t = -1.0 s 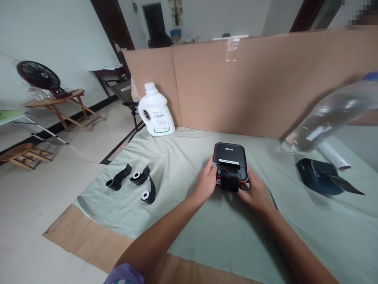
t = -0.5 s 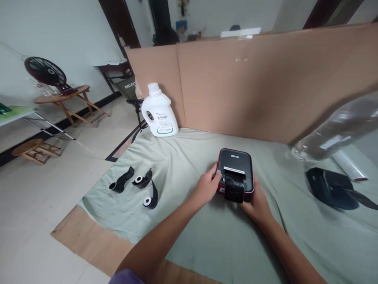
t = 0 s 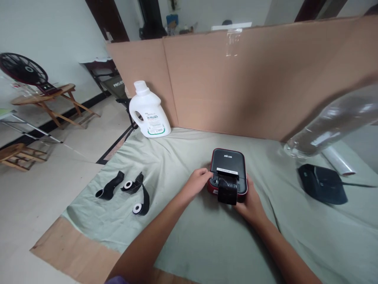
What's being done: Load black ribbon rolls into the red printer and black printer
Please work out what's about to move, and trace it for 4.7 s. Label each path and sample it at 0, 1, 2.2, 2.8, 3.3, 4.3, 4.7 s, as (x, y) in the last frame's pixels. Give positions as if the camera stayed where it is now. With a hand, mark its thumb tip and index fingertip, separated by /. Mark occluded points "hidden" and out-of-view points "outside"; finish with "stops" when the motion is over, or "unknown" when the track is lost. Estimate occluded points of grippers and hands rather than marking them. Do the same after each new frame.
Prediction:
black ribbon roll: (227, 190) (227, 181) (89, 201) (109, 188) (114, 189) stops
black ribbon roll: (140, 207) (140, 207) (140, 207) (140, 207) (140, 207) (138, 208) (142, 193)
left hand: (213, 174)/(205, 178) (222, 168)/(222, 171) (97, 199)/(87, 196) (114, 186)/(106, 187) (100, 199)/(100, 200) (139, 212)/(141, 197) (155, 197)/(151, 197)

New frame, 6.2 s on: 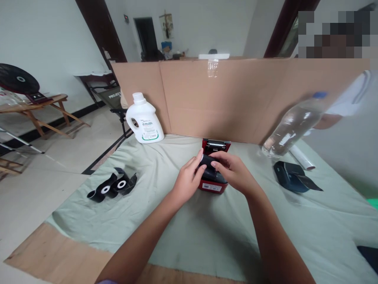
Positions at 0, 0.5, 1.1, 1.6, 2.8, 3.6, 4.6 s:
red printer with black lid: (214, 175) (214, 175) (214, 175) (214, 165) (212, 166) (212, 175) (213, 175)
black ribbon roll: (208, 163) (216, 166) (214, 171) (214, 176) (216, 183) (216, 179) (216, 161)
left hand: (204, 165)/(205, 150) (219, 188)/(217, 173) (216, 184)/(219, 182) (216, 187)/(221, 186) (202, 166)/(201, 164) (203, 165)/(200, 166) (201, 166)/(205, 158)
right hand: (211, 162)/(207, 159) (220, 154)/(217, 152) (215, 160)/(210, 161) (229, 146)/(229, 142) (225, 168)/(225, 156) stops

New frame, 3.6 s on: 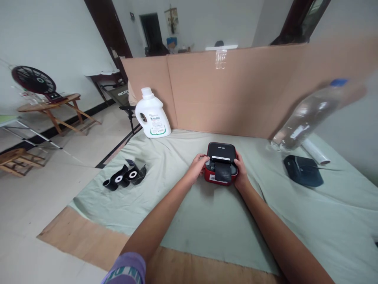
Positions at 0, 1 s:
black ribbon roll: (223, 172) (223, 154)
left hand: (210, 157)/(207, 159) (209, 158)/(213, 151)

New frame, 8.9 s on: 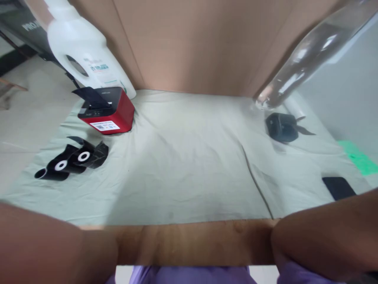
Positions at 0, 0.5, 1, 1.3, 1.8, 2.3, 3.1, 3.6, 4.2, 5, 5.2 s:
small black printer: (282, 128) (265, 128) (250, 129) (205, 136) (202, 136) (201, 140) (201, 140) (201, 140) (201, 140) (200, 134) (201, 133)
black ribbon roll: hidden hidden hidden hidden (207, 142) (203, 146) (204, 148) (203, 148) (204, 147) (203, 135) (203, 135)

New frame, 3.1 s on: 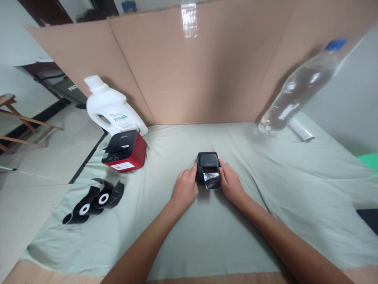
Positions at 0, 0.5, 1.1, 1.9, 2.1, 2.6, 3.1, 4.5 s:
black ribbon roll: (86, 208) (86, 208) (86, 208) (86, 208) (86, 208) (86, 208) (86, 208) (193, 177)
black ribbon roll: (212, 180) (211, 180) (212, 180) (209, 168) (209, 168) (211, 162) (130, 200) (103, 221)
left hand: (191, 182)/(199, 162) (193, 182)/(199, 162) (191, 179)/(197, 163) (198, 161)/(198, 145) (200, 155)/(202, 148) (207, 162)/(213, 158) (137, 201)/(131, 196) (193, 166)/(191, 160)

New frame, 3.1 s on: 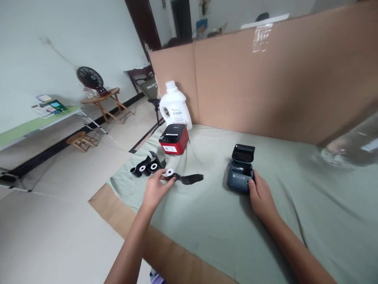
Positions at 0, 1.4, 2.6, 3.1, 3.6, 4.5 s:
black ribbon roll: (144, 168) (226, 173) (238, 174) (238, 184) stops
black ribbon roll: (171, 174) (151, 181) stops
left hand: (175, 177)/(171, 172) (230, 165)/(228, 160) (239, 187)/(234, 176) (238, 187)/(235, 178) (239, 189)/(239, 187) (230, 178)/(229, 174)
right hand: (249, 180)/(248, 169) (257, 179)/(252, 170) (246, 168)/(240, 164) (247, 155)/(248, 149) (250, 162)/(248, 157) (246, 171)/(245, 161)

